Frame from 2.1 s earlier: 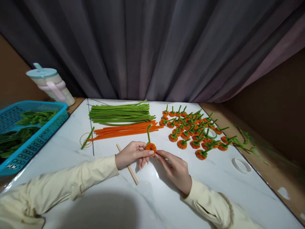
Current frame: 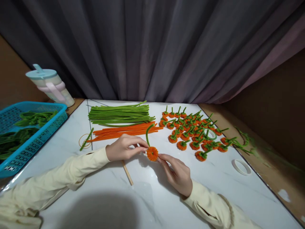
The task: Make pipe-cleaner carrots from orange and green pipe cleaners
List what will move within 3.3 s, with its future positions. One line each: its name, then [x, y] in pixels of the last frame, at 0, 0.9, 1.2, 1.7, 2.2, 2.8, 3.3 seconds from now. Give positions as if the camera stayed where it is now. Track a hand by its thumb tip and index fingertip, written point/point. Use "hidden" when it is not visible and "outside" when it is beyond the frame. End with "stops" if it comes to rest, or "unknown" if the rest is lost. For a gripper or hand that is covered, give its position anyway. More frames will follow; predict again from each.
left hand: [147, 149]/[150, 150] [149, 153]/[150, 150] [148, 154]/[150, 151] stops

